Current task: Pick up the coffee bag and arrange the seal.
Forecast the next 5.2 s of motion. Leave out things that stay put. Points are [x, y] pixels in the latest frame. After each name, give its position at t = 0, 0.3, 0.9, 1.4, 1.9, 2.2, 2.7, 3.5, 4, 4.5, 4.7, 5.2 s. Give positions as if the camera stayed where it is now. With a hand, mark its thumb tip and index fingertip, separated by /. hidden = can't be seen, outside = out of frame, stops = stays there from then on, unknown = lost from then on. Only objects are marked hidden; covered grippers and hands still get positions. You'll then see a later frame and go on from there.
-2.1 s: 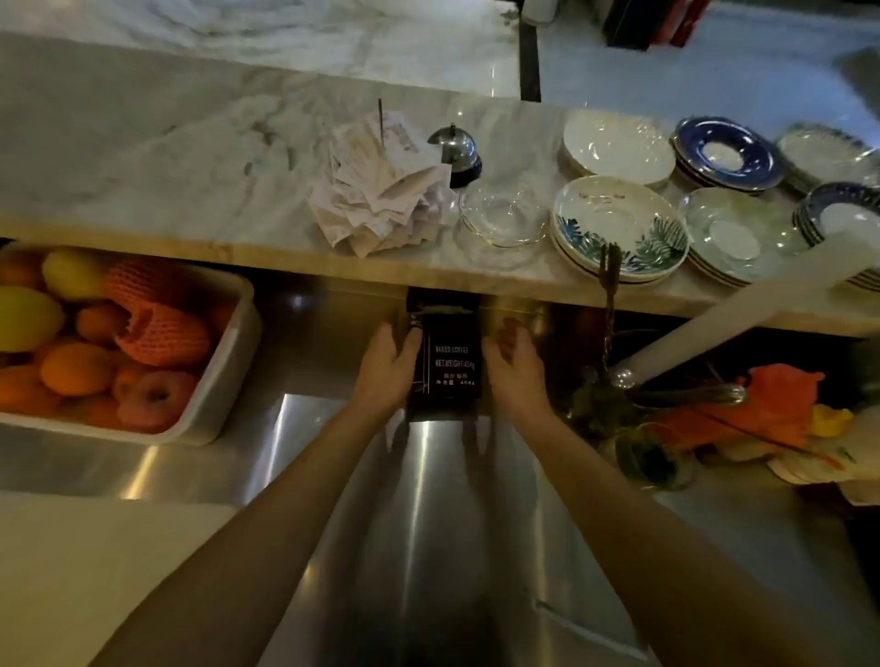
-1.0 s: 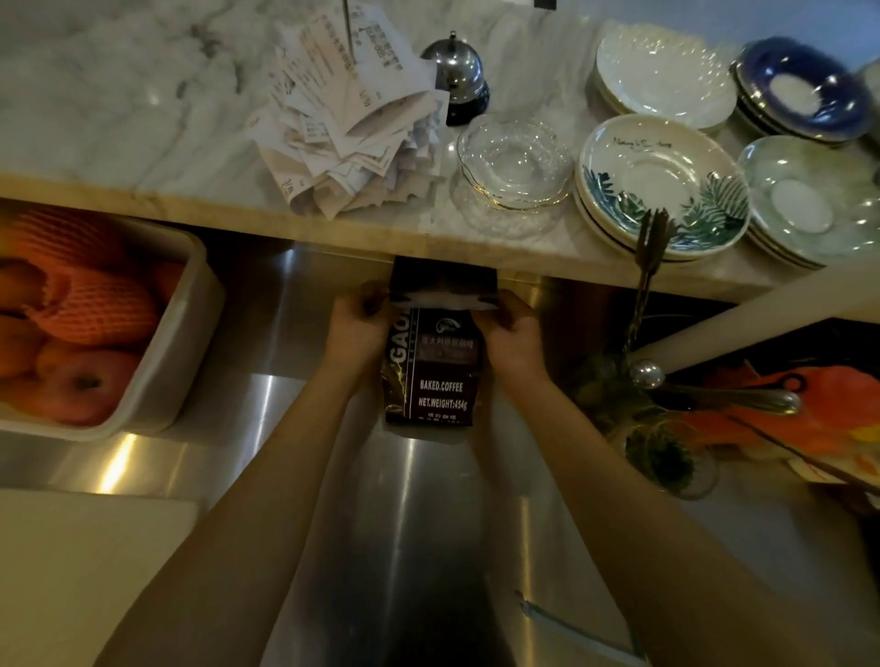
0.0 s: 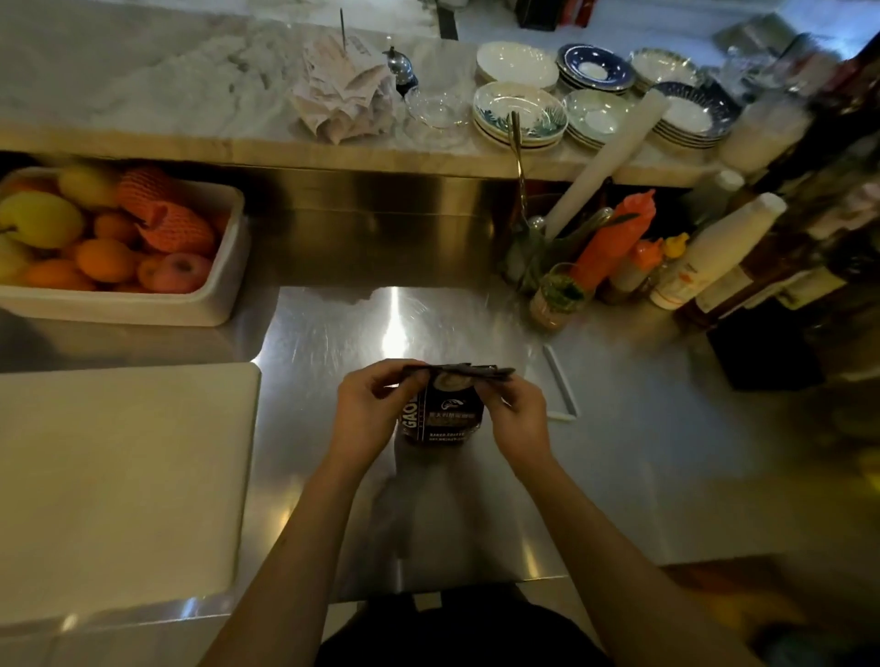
black coffee bag: [443, 404] [470, 426] [493, 441] [481, 432] [467, 414] [468, 408] [468, 405] [467, 408] [467, 425] stops
left hand: [419, 376]/[426, 364] [443, 391]/[450, 389] [489, 412]/[480, 396] [480, 406]/[473, 391] [452, 387]/[454, 371] [442, 377]/[452, 368] [433, 362]/[444, 358] [443, 379]/[448, 361] [427, 392]/[451, 377] [410, 384]/[447, 383] [434, 378]/[446, 384] [456, 378]/[453, 367]
right hand: [482, 382]/[471, 374] [511, 391]/[502, 385] [506, 411]/[507, 394] [492, 404]/[494, 379] [478, 386]/[485, 370] [489, 377]/[489, 364] [503, 354]/[493, 347] [503, 362]/[498, 353] [510, 392]/[497, 377] [510, 393]/[505, 396] [508, 389]/[503, 394] [486, 371]/[476, 363]

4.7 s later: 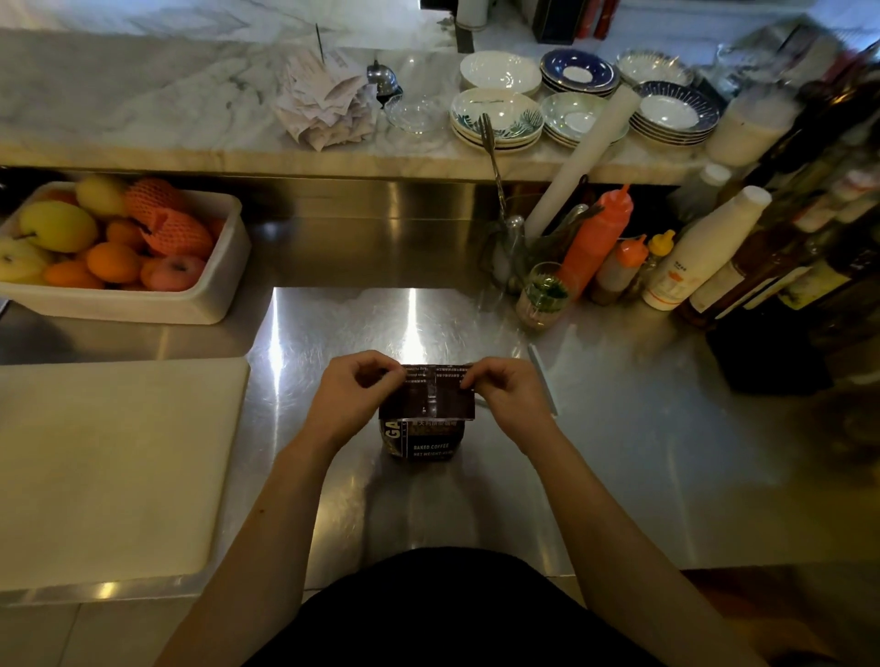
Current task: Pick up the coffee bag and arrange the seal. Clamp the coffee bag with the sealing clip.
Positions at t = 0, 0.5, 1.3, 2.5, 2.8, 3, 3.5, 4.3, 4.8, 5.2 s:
light blue sealing clip: [545, 385] [545, 385] [545, 385] [545, 385] [545, 385] [545, 385] [545, 385] [525, 389] [522, 395] [512, 361]
left hand: [394, 369]/[405, 375] [417, 370]/[413, 359] [418, 368]/[424, 372] [407, 378]/[403, 377] [398, 376]/[403, 375] [397, 376]/[396, 371] [401, 392]/[401, 382] [398, 387]/[399, 371] stops
right hand: [472, 383]/[462, 385] [446, 364]/[437, 356] [433, 366]/[426, 368] [453, 372]/[447, 378] [454, 371]/[460, 377] [462, 373]/[458, 377] [465, 393]/[462, 382] [522, 416]/[529, 399] [544, 417]/[544, 419] [539, 396]/[538, 392]

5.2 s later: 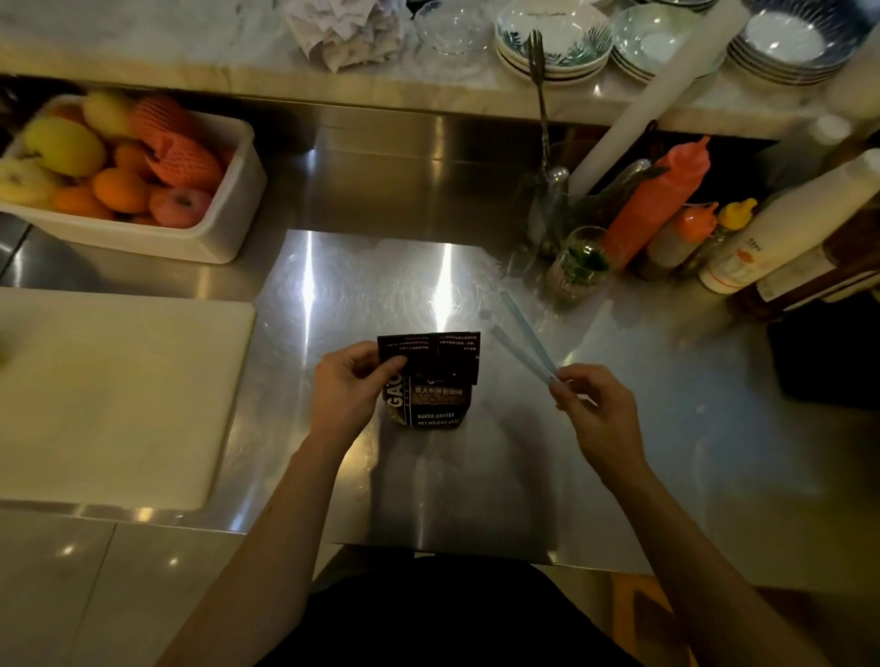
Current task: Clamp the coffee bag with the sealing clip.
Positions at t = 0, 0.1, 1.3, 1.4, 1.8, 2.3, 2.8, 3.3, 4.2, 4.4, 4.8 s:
black coffee bag: [430, 380] [429, 380] [431, 384] [430, 383] [428, 383] [431, 385] [428, 385] [429, 384] [431, 397] [429, 402] [427, 405]
light blue sealing clip: [527, 344] [503, 343] [422, 358] [420, 358] [416, 357] [422, 354] [421, 356] [420, 352] [422, 367] [420, 373] [418, 377]
left hand: [400, 360]/[399, 344] [400, 360]/[399, 344] [403, 366]/[369, 323] [402, 367]/[377, 328] [403, 368]/[387, 344] [410, 366]/[393, 354] [392, 356]/[390, 345] [393, 356]/[390, 347] [396, 365]/[387, 370] [394, 369]/[385, 377] [390, 374]/[390, 368]
right hand: [554, 385]/[553, 380] [535, 379]/[535, 374] [476, 357]/[486, 345] [473, 356]/[484, 346] [470, 355]/[474, 339] [465, 357]/[467, 343] [465, 358]/[467, 343] [466, 356]/[466, 341] [469, 368]/[469, 355] [466, 370]/[466, 359] [463, 373]/[463, 363]

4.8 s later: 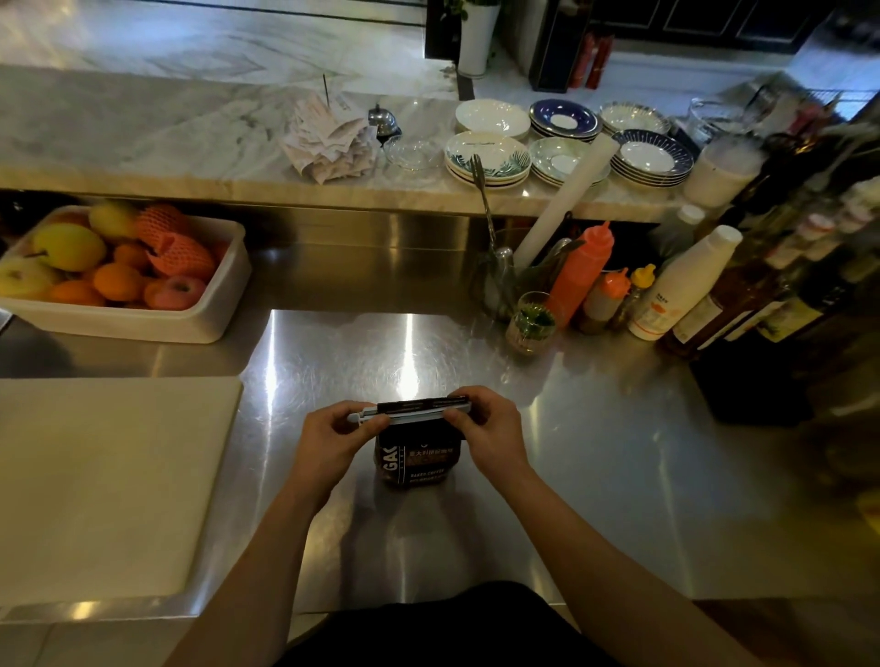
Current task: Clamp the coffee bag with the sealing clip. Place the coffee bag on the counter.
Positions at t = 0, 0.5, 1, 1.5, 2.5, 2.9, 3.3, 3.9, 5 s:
black coffee bag: [418, 443] [418, 443] [417, 446] [415, 444] [411, 434] [411, 429] [406, 425] [467, 431] hidden
light blue sealing clip: [410, 414] [412, 411] [411, 414] [409, 411] [404, 404] [403, 398] [402, 393] [475, 412] hidden
left hand: [383, 417]/[382, 412] [384, 411]/[383, 420] [381, 417]/[379, 422] [404, 414]/[403, 403] [372, 409]/[372, 402] [366, 402]/[364, 394] [358, 393]/[367, 389] [434, 389]/[445, 387] unknown
right hand: [447, 411]/[447, 400] [450, 411]/[449, 403] [449, 414]/[448, 405] [423, 408]/[419, 400] [454, 399]/[439, 393] [456, 399]/[448, 385] [460, 391]/[451, 382] [544, 448]/[543, 431] unknown

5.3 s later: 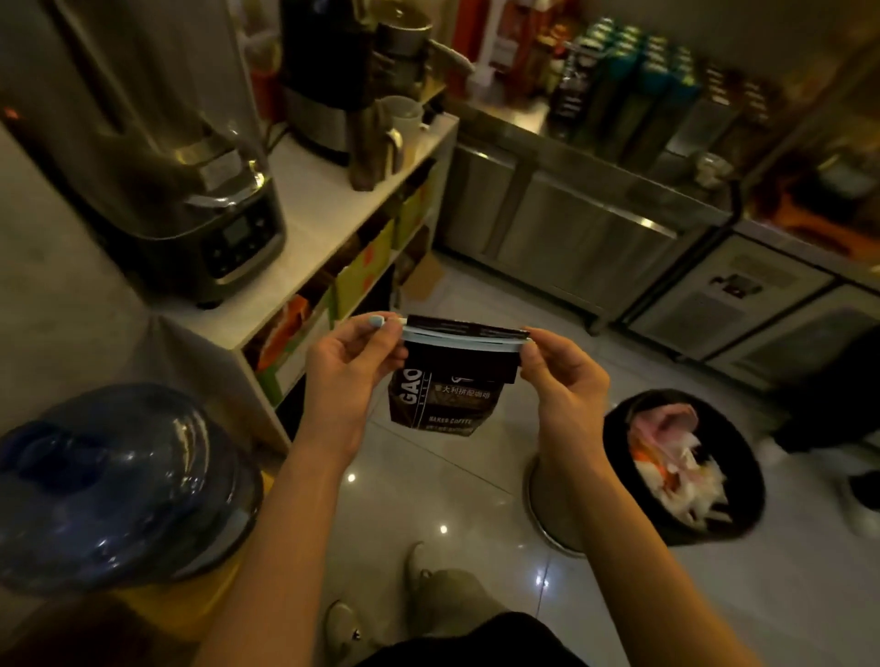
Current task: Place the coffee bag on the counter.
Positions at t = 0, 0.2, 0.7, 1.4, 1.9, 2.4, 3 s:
black coffee bag: [451, 378] [487, 357] [620, 251] [618, 133] [631, 104] [637, 83] [621, 82]
light blue sealing clip: [450, 337] [489, 316] [622, 223] [623, 116] [633, 90] [636, 71] [622, 73]
left hand: [403, 322]/[407, 319] [452, 294]/[457, 292] [594, 203]/[594, 205] [600, 99]/[604, 97] [615, 80]/[618, 79] [619, 66]/[621, 64] [611, 66]/[606, 66]
right hand: [527, 344]/[523, 331] [563, 330]/[559, 318] [671, 244]/[672, 235] [659, 129]/[661, 122] [661, 102]/[662, 97] [661, 80]/[663, 74] [644, 84]/[646, 76]

